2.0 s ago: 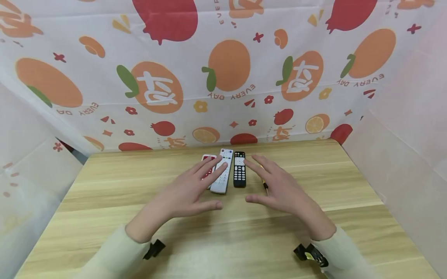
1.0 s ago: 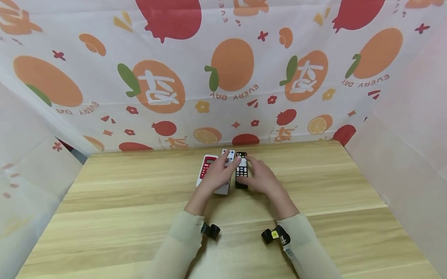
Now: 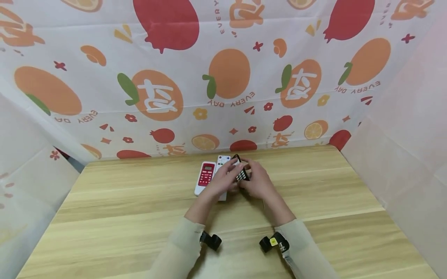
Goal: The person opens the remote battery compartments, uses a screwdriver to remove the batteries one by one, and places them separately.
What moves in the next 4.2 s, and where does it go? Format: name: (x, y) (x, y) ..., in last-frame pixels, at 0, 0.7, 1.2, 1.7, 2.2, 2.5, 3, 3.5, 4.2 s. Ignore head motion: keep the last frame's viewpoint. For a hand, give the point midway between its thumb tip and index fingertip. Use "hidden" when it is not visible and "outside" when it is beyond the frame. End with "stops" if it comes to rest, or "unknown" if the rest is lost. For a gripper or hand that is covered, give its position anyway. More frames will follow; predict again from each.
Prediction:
black remote control: (241, 170) (223, 156) (232, 164) (233, 175) (231, 179) (233, 184) (232, 187) (228, 184) (226, 184)
left hand: (228, 160) (202, 140) (214, 158) (230, 176) (230, 179) (233, 181) (235, 187) (228, 185) (227, 187)
right hand: (228, 170) (223, 160) (235, 162) (234, 165) (225, 171) (225, 176) (227, 181) (231, 178) (244, 164)

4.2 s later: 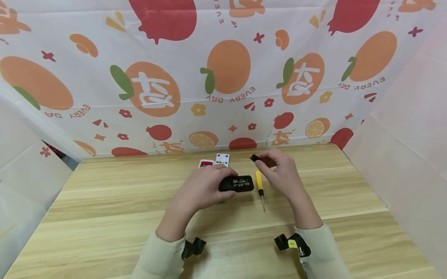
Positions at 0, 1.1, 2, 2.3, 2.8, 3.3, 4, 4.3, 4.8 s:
black remote control: (225, 184) (226, 187) (235, 204) (236, 205) stops
yellow-handled screwdriver: (261, 189) (261, 189) (269, 196) (273, 198) (272, 199) (269, 184) (265, 180) (258, 178) (245, 197)
black battery cover: (256, 158) (276, 180) hidden hidden hidden hidden hidden hidden (277, 178)
left hand: (225, 186) (227, 190) (233, 208) (232, 209) (234, 212) (232, 211) stops
right hand: (244, 162) (267, 184) (248, 185) (249, 187) (249, 185) (246, 171) (239, 177) (237, 183) (239, 207)

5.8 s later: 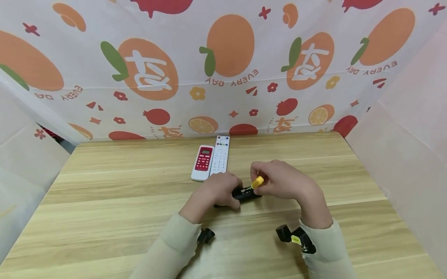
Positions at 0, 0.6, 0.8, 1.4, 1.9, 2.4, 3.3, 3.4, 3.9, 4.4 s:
right hand: (243, 188) (243, 190) (241, 185) (240, 180) (239, 178) (239, 180) (239, 185) (239, 187) (242, 192) (242, 191)

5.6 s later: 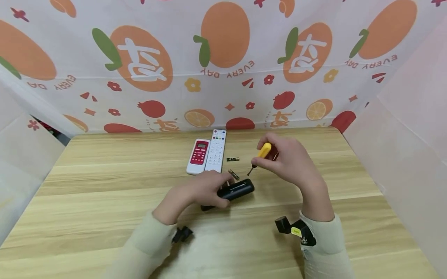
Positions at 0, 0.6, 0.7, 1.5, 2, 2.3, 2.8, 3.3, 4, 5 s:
black remote control: (228, 195) (178, 168) (174, 166) (163, 154) (162, 155) (161, 157) (159, 158) (155, 155) stops
yellow-handled screwdriver: (258, 159) (269, 150) (271, 150) (276, 150) (281, 148) (284, 148) (287, 160) (290, 167) (290, 171) (290, 171)
left hand: (219, 194) (172, 166) (168, 165) (152, 154) (154, 156) (152, 156) (149, 157) (160, 153) (188, 154) (193, 158)
right hand: (245, 157) (255, 135) (252, 135) (254, 135) (262, 131) (265, 133) (270, 145) (273, 154) stops

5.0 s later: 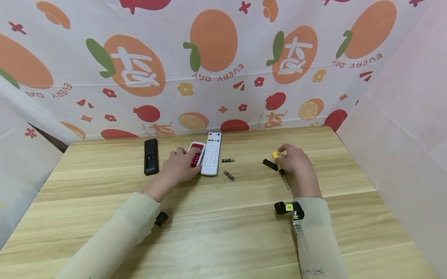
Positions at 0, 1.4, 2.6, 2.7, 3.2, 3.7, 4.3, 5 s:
white remote with red button panel: (194, 158) (218, 145) (221, 147) (222, 147) (219, 156) (217, 160) stops
yellow-handled screwdriver: (281, 169) hidden hidden hidden hidden (268, 159) stops
left hand: (188, 159) (203, 138) (203, 148) (204, 148) (211, 157) (214, 161) stops
right hand: (266, 155) (225, 147) (226, 141) (227, 141) (220, 147) (215, 152) stops

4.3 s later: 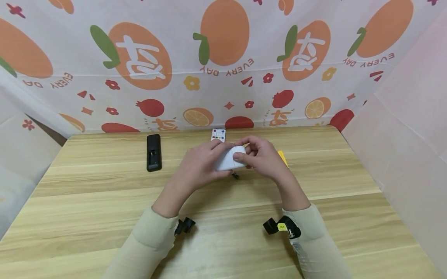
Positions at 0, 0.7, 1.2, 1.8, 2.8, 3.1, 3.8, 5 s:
white remote with red button panel: (223, 158) (221, 160) (220, 160) (220, 161) (222, 175) (221, 183) (225, 180) (224, 185)
yellow-handled screwdriver: (284, 161) (284, 161) (284, 161) (284, 161) (282, 158) (281, 159) (280, 159) (242, 147)
white battery cover: hidden (242, 156) (253, 151) (253, 167) (256, 170) stops
left hand: (221, 160) (219, 160) (218, 160) (217, 161) (218, 178) (216, 186) (217, 184) (212, 188)
right hand: (223, 151) (223, 152) (236, 148) (241, 170) (262, 151) (265, 153) (265, 155) (234, 139)

